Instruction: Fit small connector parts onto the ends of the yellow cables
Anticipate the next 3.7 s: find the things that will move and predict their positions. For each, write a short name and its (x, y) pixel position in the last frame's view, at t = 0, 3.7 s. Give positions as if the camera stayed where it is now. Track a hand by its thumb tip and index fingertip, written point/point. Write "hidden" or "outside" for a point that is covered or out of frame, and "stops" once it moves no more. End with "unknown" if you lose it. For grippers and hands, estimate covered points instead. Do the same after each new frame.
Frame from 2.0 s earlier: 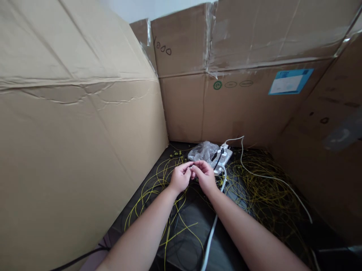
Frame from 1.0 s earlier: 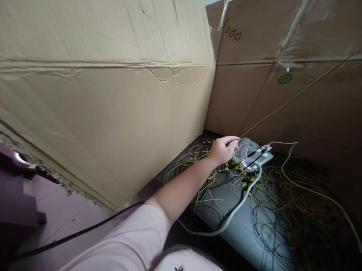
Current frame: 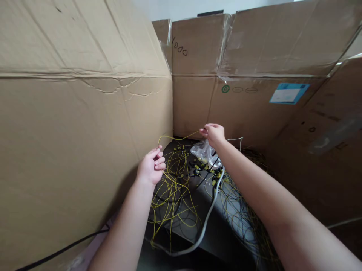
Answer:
right hand: (205, 126)/(207, 125) (268, 147)/(267, 145)

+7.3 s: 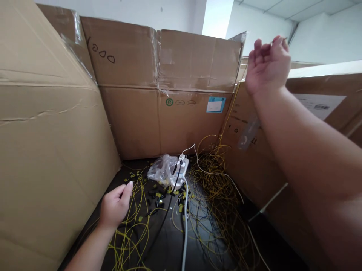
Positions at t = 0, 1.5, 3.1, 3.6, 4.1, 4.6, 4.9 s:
thin yellow cable: (229, 117) (197, 134) (45, 248) (90, 191) (159, 212) (167, 207) (141, 249)
left hand: (133, 186)/(128, 199) (184, 113)/(190, 128) unknown
right hand: (275, 39)/(272, 41) (200, 152)/(205, 129) (209, 170)/(207, 149) outside unknown

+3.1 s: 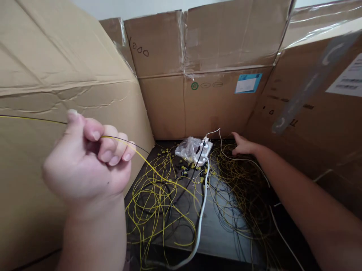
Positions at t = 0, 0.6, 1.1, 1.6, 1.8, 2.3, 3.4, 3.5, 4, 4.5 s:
thin yellow cable: (136, 151) (148, 135) (183, 176) (190, 170) (172, 182) (178, 214) (197, 193) (196, 191) (197, 195) (201, 207)
left hand: (69, 112)/(99, 141) (112, 105)/(127, 127) (158, 144)/(159, 151) (161, 159)/(159, 166) (163, 159)/(159, 165) unknown
right hand: (232, 152)/(232, 132) (187, 183)/(152, 180) unknown

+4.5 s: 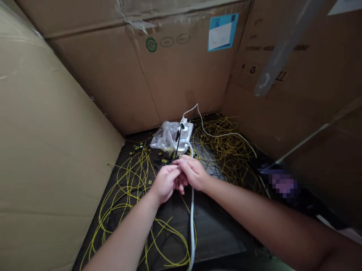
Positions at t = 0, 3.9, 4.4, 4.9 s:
thin yellow cable: (189, 212) (245, 189) (247, 186) (242, 186)
left hand: (183, 167)/(186, 177) (275, 162)/(271, 174) (275, 164)/(271, 175) (267, 161)/(262, 171)

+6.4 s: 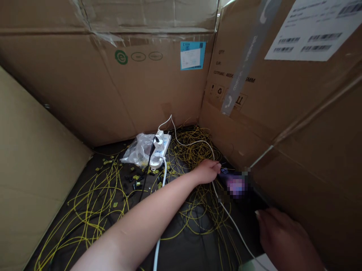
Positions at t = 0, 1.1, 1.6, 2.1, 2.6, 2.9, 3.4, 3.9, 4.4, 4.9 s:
thin yellow cable: (204, 192) (190, 164) (137, 263) outside outside outside outside outside outside (158, 251)
left hand: (221, 165)/(219, 174) (173, 161)/(175, 179) (135, 187)/(141, 201) (144, 193)/(151, 204) (151, 197)/(154, 209) (149, 194)/(153, 206) (150, 198)/(154, 209) (153, 208)/(158, 225) (154, 223)/(159, 239) (155, 226)/(161, 242)

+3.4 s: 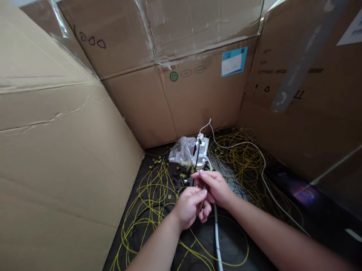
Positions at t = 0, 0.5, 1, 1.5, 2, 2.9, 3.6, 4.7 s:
thin yellow cable: (235, 264) (236, 264) (231, 259) (227, 236) (223, 246) (222, 245) (224, 245) (222, 250)
left hand: (207, 189)/(211, 201) (212, 198)/(219, 215) (217, 211)/(223, 228) (218, 214)/(225, 231) (208, 190)/(208, 190) (203, 184)/(204, 199) (205, 187)/(207, 201) (203, 185)/(203, 198)
right hand: (200, 171)/(192, 177) (203, 168)/(197, 175) (208, 167)/(202, 173) (209, 166)/(206, 174) (200, 173)/(195, 179) (199, 173)/(192, 179) (202, 170)/(193, 176) (199, 176)/(188, 180)

